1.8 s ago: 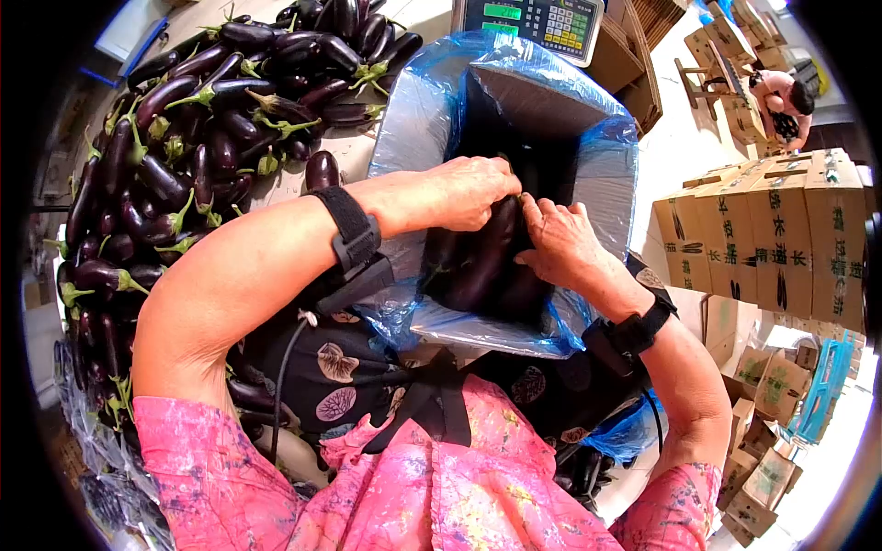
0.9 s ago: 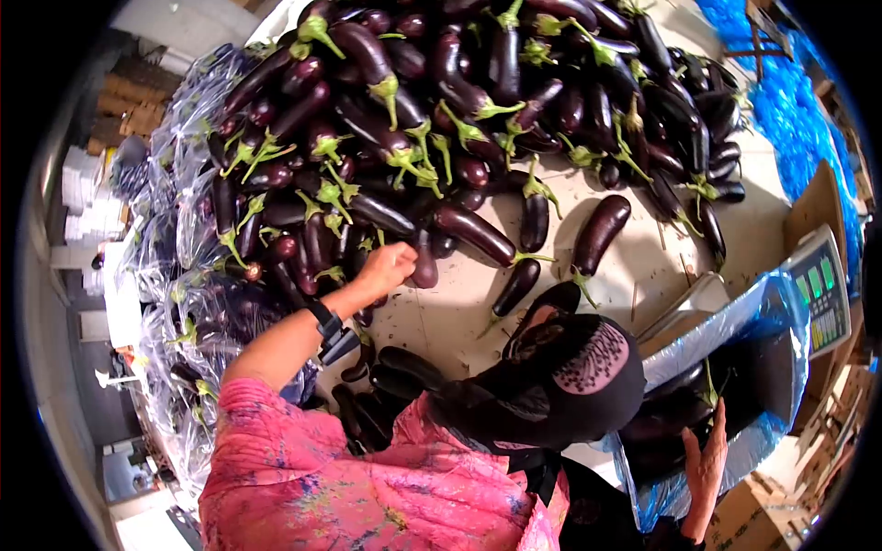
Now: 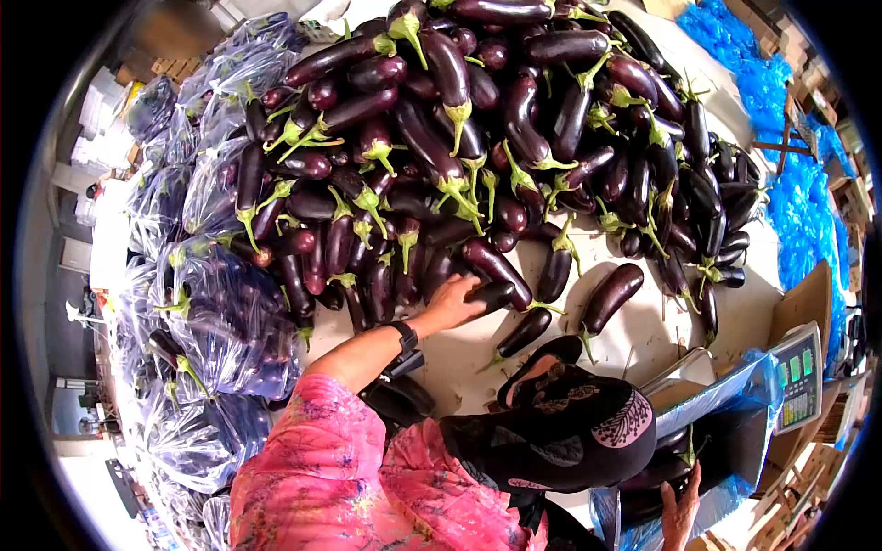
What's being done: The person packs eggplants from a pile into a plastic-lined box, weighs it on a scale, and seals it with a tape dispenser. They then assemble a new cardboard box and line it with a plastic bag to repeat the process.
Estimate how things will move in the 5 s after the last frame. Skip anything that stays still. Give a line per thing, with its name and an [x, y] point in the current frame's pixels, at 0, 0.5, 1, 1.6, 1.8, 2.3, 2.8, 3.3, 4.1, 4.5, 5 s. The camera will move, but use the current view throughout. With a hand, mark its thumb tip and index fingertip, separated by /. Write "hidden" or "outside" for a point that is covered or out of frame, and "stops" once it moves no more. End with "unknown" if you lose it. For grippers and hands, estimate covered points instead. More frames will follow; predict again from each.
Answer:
slim dark eggplant: [488, 296] [492, 331] [492, 331] [492, 331] [492, 331] [492, 331] [492, 331] [492, 331] [492, 331] hidden hidden
large glossy purple eggplant: [425, 142] [434, 159] [463, 270] [475, 290] [457, 297] [501, 312] [594, 280] stops
purple eggplant with long curved stem: [408, 271] [408, 271] [408, 271] [408, 271] [408, 271] [408, 271] [393, 270] [390, 246] [483, 310] [714, 381] [727, 440]
left hand: [481, 309]/[477, 278] [455, 185]/[454, 188] [437, 308]/[472, 310] [454, 276]/[501, 298] [429, 273]/[491, 299] [509, 318]/[515, 305] [396, 273]/[391, 256] [397, 271]/[379, 247] [481, 292]/[508, 297] [745, 415]/[744, 358] [738, 470]/[745, 450]
right hand: [667, 486]/[695, 459] [667, 485]/[697, 460] [665, 483]/[697, 462] [665, 484]/[697, 460] [665, 483]/[697, 460] [667, 483]/[694, 459] [666, 483]/[694, 461] [665, 485]/[688, 465] [665, 484]/[691, 468] [715, 495]/[735, 483] [705, 504]/[702, 504]

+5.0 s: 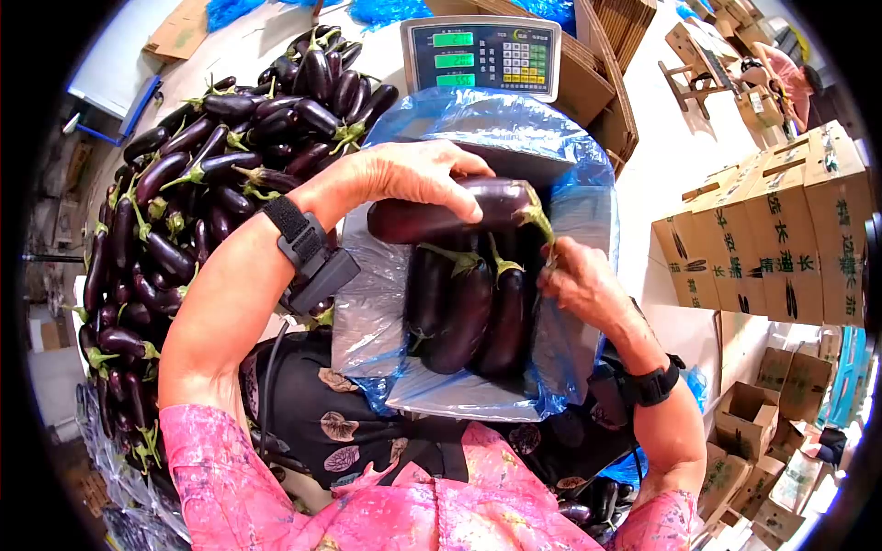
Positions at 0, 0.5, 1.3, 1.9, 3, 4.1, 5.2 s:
purple eggplant with long curved stem: [448, 212] [472, 231] [503, 227] [502, 227] [475, 201] [475, 201] [500, 186]
left hand: [474, 219]/[487, 181] [497, 226]/[510, 199] [483, 215]/[497, 192] [486, 223]/[502, 196] [405, 101]/[404, 119] [492, 224]/[522, 178] [505, 204]/[526, 135]
right hand: [541, 262]/[550, 259] [529, 287]/[537, 288] [531, 290]/[531, 280] [517, 282]/[513, 266] [611, 151]/[575, 166] [625, 149]/[618, 145] [627, 154]/[620, 146]

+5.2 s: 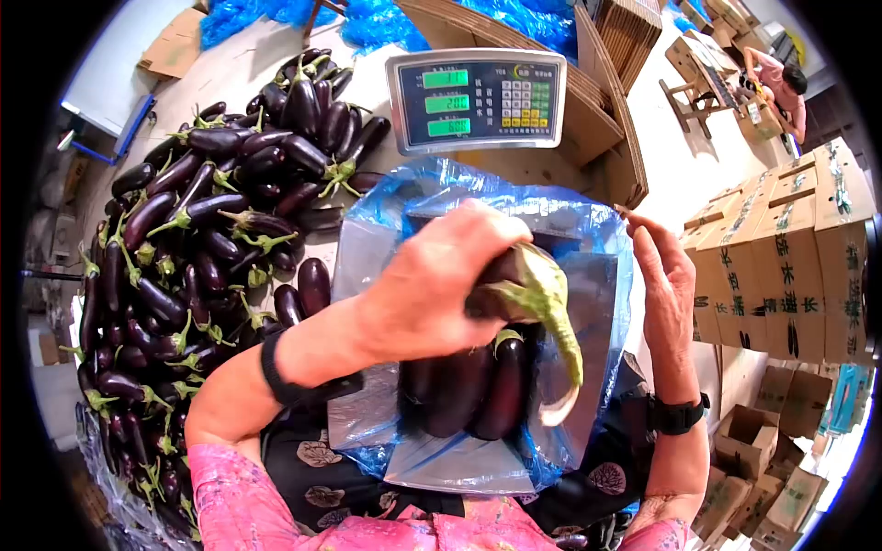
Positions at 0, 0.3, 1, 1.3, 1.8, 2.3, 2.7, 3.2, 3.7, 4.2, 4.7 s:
blue plastic liner bag: [480, 331] [480, 331] [475, 323] [479, 329] [465, 368] [455, 373] [447, 389] [489, 419] [493, 418] [482, 414] [491, 391]
purple eggplant with long curved stem: [496, 287] [249, 295] hidden hidden hidden hidden hidden hidden hidden hidden hidden
left hand: [501, 309]/[528, 237] [267, 294]/[246, 237] [270, 309]/[267, 298] [402, 207]/[404, 196] [382, 412]/[387, 405] [373, 248]/[352, 201] [327, 334]/[330, 328] [343, 479]/[377, 442] [373, 490]/[373, 476] [403, 394]/[408, 398] [509, 360]/[531, 345]
right hand: [639, 232]/[631, 216] [640, 236]/[629, 227] [628, 242]/[607, 238] [632, 242]/[619, 236] [509, 416]/[508, 408] [548, 421]/[565, 375] [552, 440]/[568, 401] [584, 459]/[611, 415] [545, 489]/[544, 495] [479, 456]/[481, 392] [418, 430]/[399, 412]

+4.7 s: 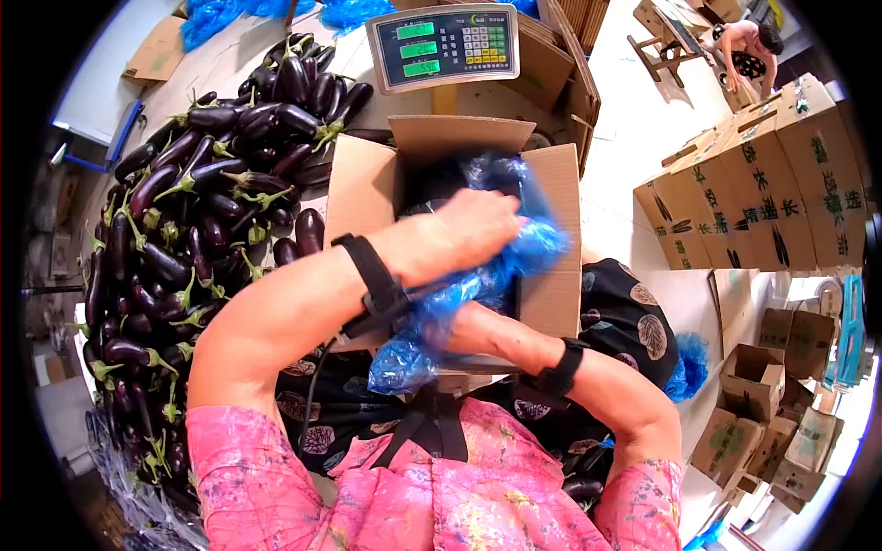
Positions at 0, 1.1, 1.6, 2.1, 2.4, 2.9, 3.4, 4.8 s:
blue plastic liner bag: [475, 273] [445, 259] [443, 259] [444, 259] [439, 283] [457, 255] stops
left hand: [489, 243]/[509, 228] [438, 177]/[427, 163] [430, 197]/[436, 189] [423, 143]/[445, 126] [415, 213]/[434, 190] [447, 275]/[459, 211] [436, 301]/[462, 210] [456, 193]/[451, 129]
right hand: [410, 326]/[391, 313] [433, 229]/[449, 229] [434, 222]/[444, 202] [424, 221]/[436, 219] [430, 245]/[457, 218] [463, 330]/[473, 308] [544, 251]/[544, 250] [460, 268]/[475, 224]

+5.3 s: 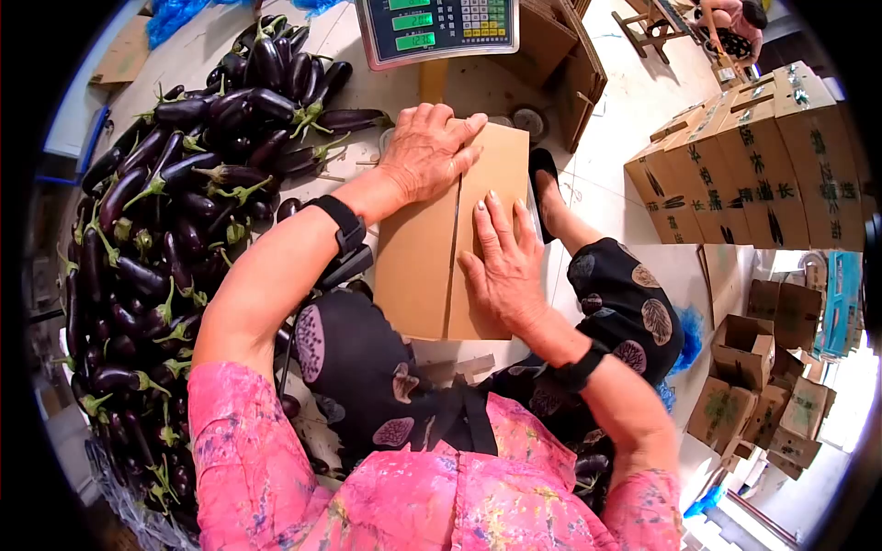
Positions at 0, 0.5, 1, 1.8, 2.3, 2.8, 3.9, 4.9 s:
yellow tape dispenser: hidden [602, 293] [602, 293] [673, 225] [682, 210] [617, 213] [459, 202] [474, 204]
left hand: [473, 150]/[481, 116] [468, 145]/[475, 120] [478, 139]/[490, 120] [593, 192]/[594, 114] [630, 250]/[636, 164] [545, 149]/[557, 166] [304, 197]/[311, 210] [375, 174]/[376, 166]
right hand: [470, 257]/[484, 211] [563, 248]/[561, 215] [614, 296]/[622, 275] [658, 241]/[662, 219] [629, 277]/[643, 203] [572, 255]/[620, 173] [499, 236]/[511, 182] [515, 238]/[510, 184]

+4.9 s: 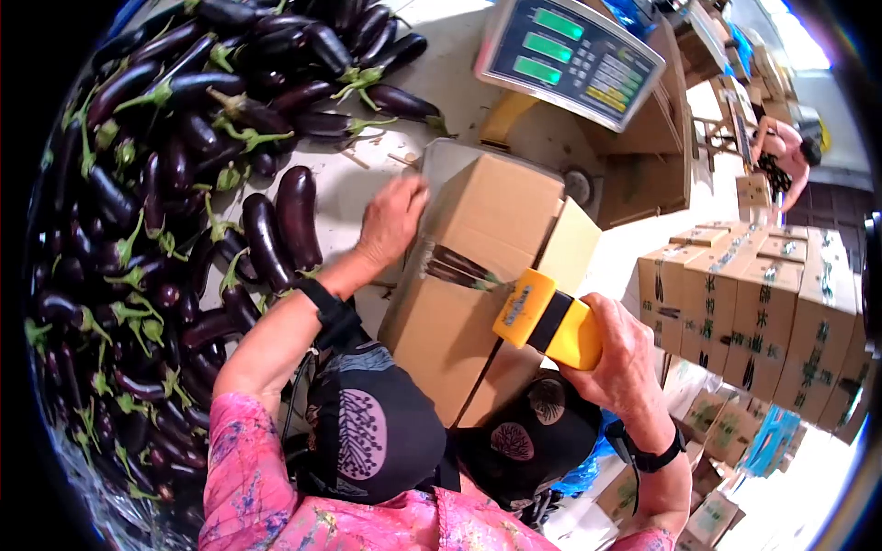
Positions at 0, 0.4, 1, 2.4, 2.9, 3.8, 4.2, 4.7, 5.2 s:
cardboard box with green print: [485, 289] [489, 297] [487, 296] [493, 263] [494, 257] [497, 263] [490, 280] [492, 272] [479, 264]
yellow tape dispenser: [549, 320] [545, 321] [559, 333] [548, 272] [528, 245] [563, 322] [565, 309] [533, 283] [565, 331]
left hand: [422, 196]/[424, 185] [557, 217]/[567, 202] [553, 216]/[569, 211] [449, 171]/[451, 181] [501, 180]/[476, 155] [497, 184]/[494, 201] [468, 205]/[471, 214] [520, 190]/[499, 166] [499, 179]/[476, 159]
right hand: [561, 355]/[583, 304] [565, 359]/[588, 305] [576, 364]/[597, 323] [572, 316]/[595, 279] [557, 284]/[579, 251] [560, 335]/[579, 313] [585, 343]/[612, 316] [552, 324]/[585, 290] [570, 357]/[592, 333]

